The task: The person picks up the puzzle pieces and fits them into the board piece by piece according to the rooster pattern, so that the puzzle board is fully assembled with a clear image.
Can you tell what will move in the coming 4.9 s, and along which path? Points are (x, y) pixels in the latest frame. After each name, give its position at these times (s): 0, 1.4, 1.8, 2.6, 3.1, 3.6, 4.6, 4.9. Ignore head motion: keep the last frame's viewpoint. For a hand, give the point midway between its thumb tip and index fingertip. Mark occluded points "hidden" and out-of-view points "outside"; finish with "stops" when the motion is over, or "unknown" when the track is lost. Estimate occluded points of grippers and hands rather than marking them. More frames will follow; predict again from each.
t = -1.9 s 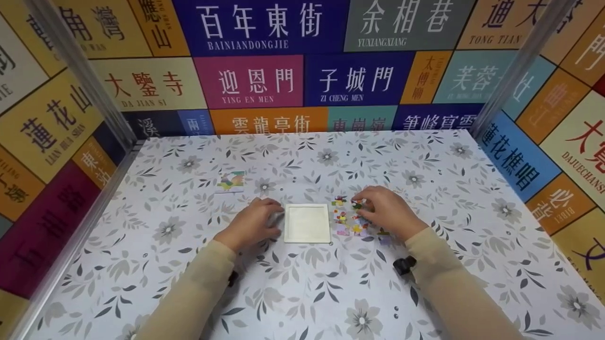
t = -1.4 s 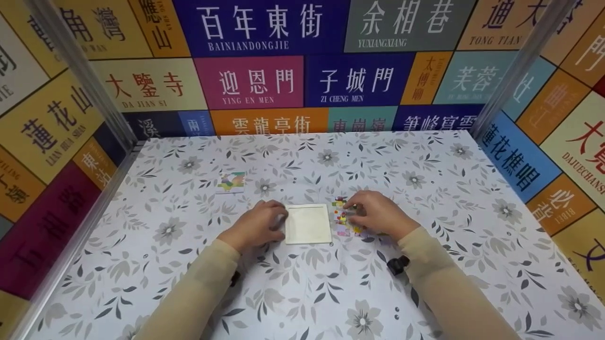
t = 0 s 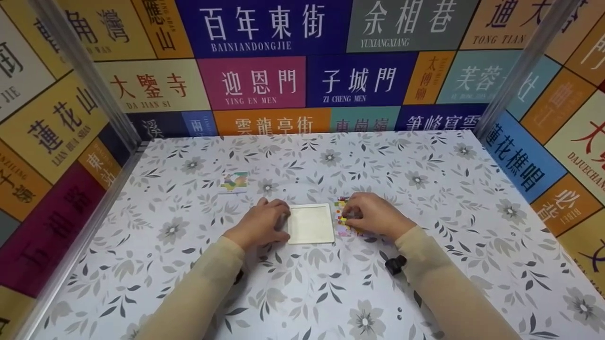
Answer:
orange, yellow and blue puzzle piece: (343, 217) (343, 216) (343, 217) (327, 215) (320, 217) (310, 217) (299, 216) (296, 215)
right hand: (350, 216) (352, 213) (350, 213) (337, 213) (329, 215) (320, 215) (309, 212) (307, 211)

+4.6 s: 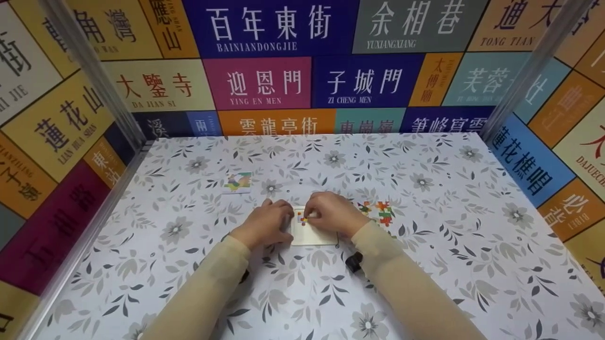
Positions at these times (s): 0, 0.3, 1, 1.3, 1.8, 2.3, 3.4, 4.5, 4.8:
right hand: (313, 214) (310, 213) (310, 211) (312, 210) (330, 211) (343, 212) (367, 213) (377, 222) (376, 223)

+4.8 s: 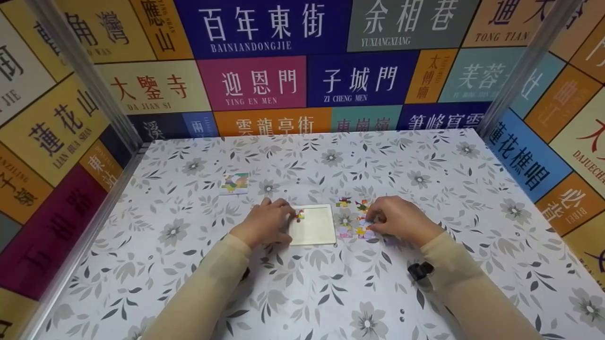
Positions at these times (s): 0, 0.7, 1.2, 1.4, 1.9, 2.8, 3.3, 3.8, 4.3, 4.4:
light blue and pink puzzle piece: (364, 220) (363, 219) (357, 217) (353, 218) (345, 215) (330, 215) (322, 216) (315, 215) (310, 215) (309, 214)
right hand: (374, 221) (372, 219) (366, 217) (363, 217) (356, 216) (342, 214) (335, 215) (328, 213) (322, 213) (321, 212)

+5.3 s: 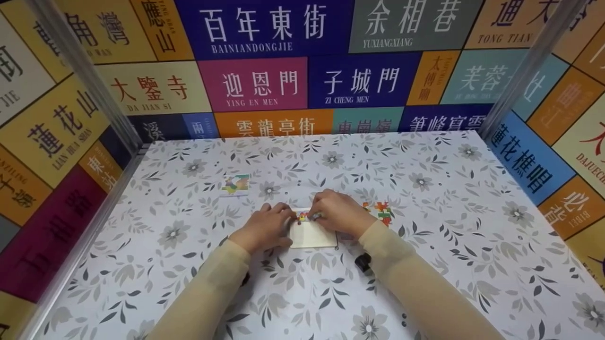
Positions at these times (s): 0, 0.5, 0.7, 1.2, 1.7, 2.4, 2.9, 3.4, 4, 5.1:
right hand: (318, 215) (318, 216) (321, 214) (330, 216) (345, 215) (366, 215) (375, 215) (384, 215) (392, 217) (393, 218)

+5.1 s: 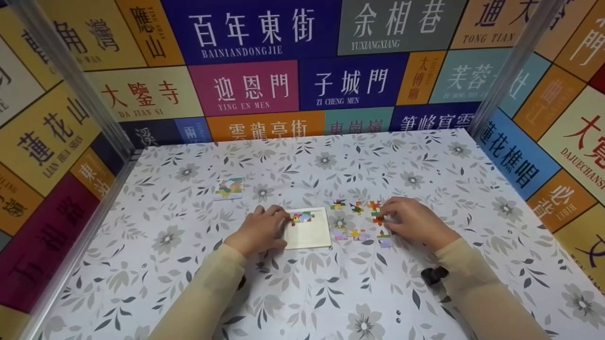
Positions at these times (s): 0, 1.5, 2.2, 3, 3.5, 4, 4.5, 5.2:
green and red puzzle piece: (378, 219) (375, 219) (366, 217) (354, 217) (346, 219) (340, 219) (333, 217) (320, 217)
right hand: (385, 217) (382, 219) (373, 215) (360, 217) (353, 216) (347, 215) (343, 214) (329, 214)

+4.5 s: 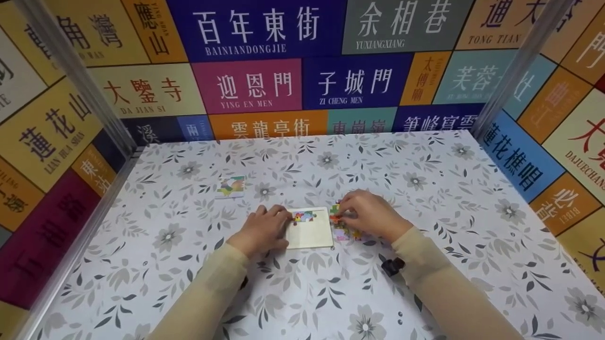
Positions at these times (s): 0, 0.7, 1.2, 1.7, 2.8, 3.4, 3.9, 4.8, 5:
green and red puzzle piece: (336, 217) (323, 217) (319, 216) stops
right hand: (345, 214) (331, 214) (326, 214) (325, 215) (338, 211) (342, 205) (345, 203) (343, 208) (341, 210)

